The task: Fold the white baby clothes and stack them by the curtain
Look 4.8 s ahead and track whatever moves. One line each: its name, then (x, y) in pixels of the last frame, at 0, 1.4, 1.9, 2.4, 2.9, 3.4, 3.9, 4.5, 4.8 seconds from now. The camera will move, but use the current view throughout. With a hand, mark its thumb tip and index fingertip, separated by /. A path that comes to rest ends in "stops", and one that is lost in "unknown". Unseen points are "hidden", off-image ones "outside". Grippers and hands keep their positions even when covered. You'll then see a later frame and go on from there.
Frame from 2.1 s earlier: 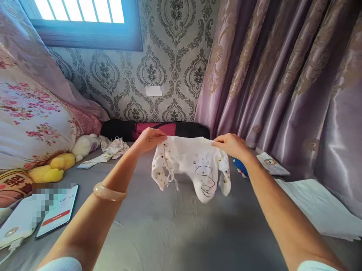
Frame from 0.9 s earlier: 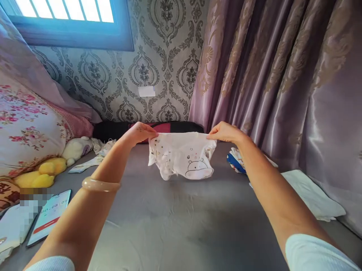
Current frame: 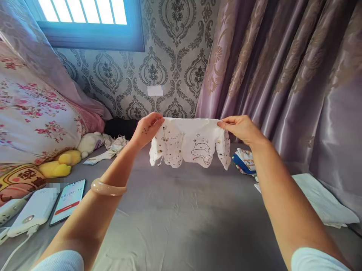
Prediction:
white baby shirt with hippo print: (190, 142) (184, 191) (183, 180) stops
left hand: (164, 122)/(164, 123) (167, 163)/(166, 165) (169, 156)/(167, 157) (155, 159)/(151, 164) (143, 162)/(145, 158) (174, 175)/(176, 175) (176, 175)/(175, 174) (178, 173)/(179, 174) (175, 169)/(177, 170)
right hand: (216, 124)/(215, 126) (201, 165)/(203, 169) (200, 161)/(201, 161) (217, 165)/(218, 169) (223, 165)/(223, 163) (180, 174)/(179, 177) (177, 177)/(181, 177) (179, 173)/(182, 174) (182, 177)/(181, 178)

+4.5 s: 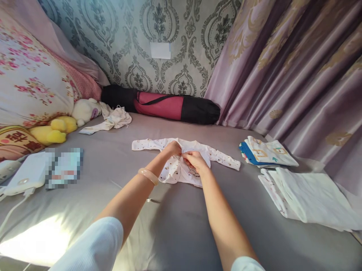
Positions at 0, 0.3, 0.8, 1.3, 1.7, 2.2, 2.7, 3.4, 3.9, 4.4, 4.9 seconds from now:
left hand: (179, 155)/(180, 156) (177, 151)/(179, 152) (180, 182)/(178, 175) (177, 174)/(177, 176) (179, 172)/(180, 174) (187, 185)/(193, 178) (191, 198)/(188, 204) (182, 183)/(182, 185) (182, 186)/(180, 180) (155, 168)/(150, 172) (158, 172)/(153, 177)
right hand: (181, 156)/(184, 157) (183, 160)/(182, 161) (185, 180)/(185, 174) (186, 175)/(185, 173) (187, 170)/(187, 172) (188, 169)/(184, 169) (185, 177)/(185, 181) (185, 167)/(180, 169) (180, 160)/(176, 153) (167, 170)/(171, 158) (168, 169)/(173, 157)

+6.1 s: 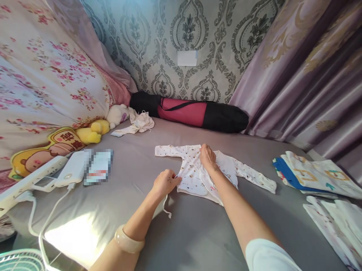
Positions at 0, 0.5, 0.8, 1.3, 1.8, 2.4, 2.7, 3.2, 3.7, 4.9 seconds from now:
left hand: (179, 179)/(175, 183) (184, 176)/(182, 175) (197, 195)/(196, 194) (197, 192)/(195, 197) (203, 160)/(208, 161) (228, 169)/(227, 161) (228, 171)/(227, 161) (233, 167)/(233, 166) (232, 168)/(235, 164) (235, 171)/(234, 163)
right hand: (202, 150)/(201, 150) (209, 157)/(206, 158) (202, 189)/(202, 186) (209, 182)/(208, 190) (272, 182)/(270, 178) (274, 183)/(271, 180) (274, 181)/(270, 179) (269, 180)/(265, 181) (233, 198)/(236, 211) (239, 207)/(239, 206)

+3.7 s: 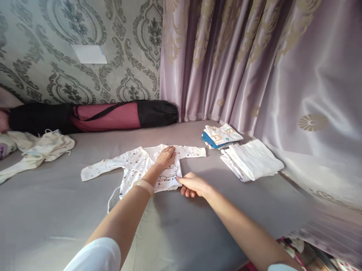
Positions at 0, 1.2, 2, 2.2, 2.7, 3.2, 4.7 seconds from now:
left hand: (174, 152)/(176, 148) (177, 154)/(176, 148) (191, 185)/(184, 182) (187, 188)/(184, 186) (169, 173)/(170, 174) (138, 166)/(142, 168) (144, 155)/(143, 155)
right hand: (176, 177)/(179, 186) (183, 181)/(183, 180) (198, 144)/(200, 143) (198, 147)/(199, 147) (190, 134)/(190, 134) (158, 139)/(158, 138) (169, 145)/(167, 144)

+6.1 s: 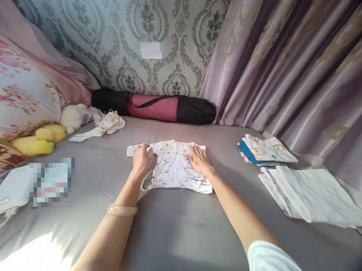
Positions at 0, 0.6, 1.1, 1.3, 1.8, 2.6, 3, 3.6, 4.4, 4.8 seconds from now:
left hand: (150, 149)/(149, 147) (130, 150)/(126, 152) (131, 149)/(129, 151) (129, 149)/(123, 143) (128, 150)/(129, 143) (130, 148)/(131, 144) (130, 148)/(132, 144) (131, 148)/(131, 139) unknown
right hand: (188, 155)/(191, 147) (171, 155)/(177, 146) (171, 155)/(177, 147) (171, 154)/(177, 146) (152, 151)/(158, 144) (163, 146)/(170, 139) (179, 139)/(183, 134) (169, 155)/(172, 147) (195, 141)/(190, 144) (204, 140)/(198, 142)

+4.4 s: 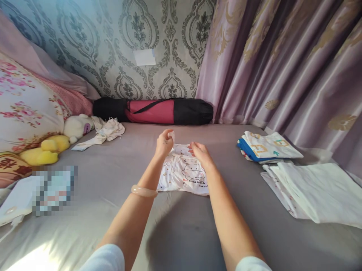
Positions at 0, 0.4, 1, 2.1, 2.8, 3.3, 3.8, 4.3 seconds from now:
right hand: (192, 142)/(187, 145) (200, 141)/(195, 143) (185, 153)/(184, 151) (185, 153)/(184, 147) (184, 155)/(190, 148) (186, 154)/(192, 148) (191, 166)/(194, 158) (206, 174)/(203, 167)

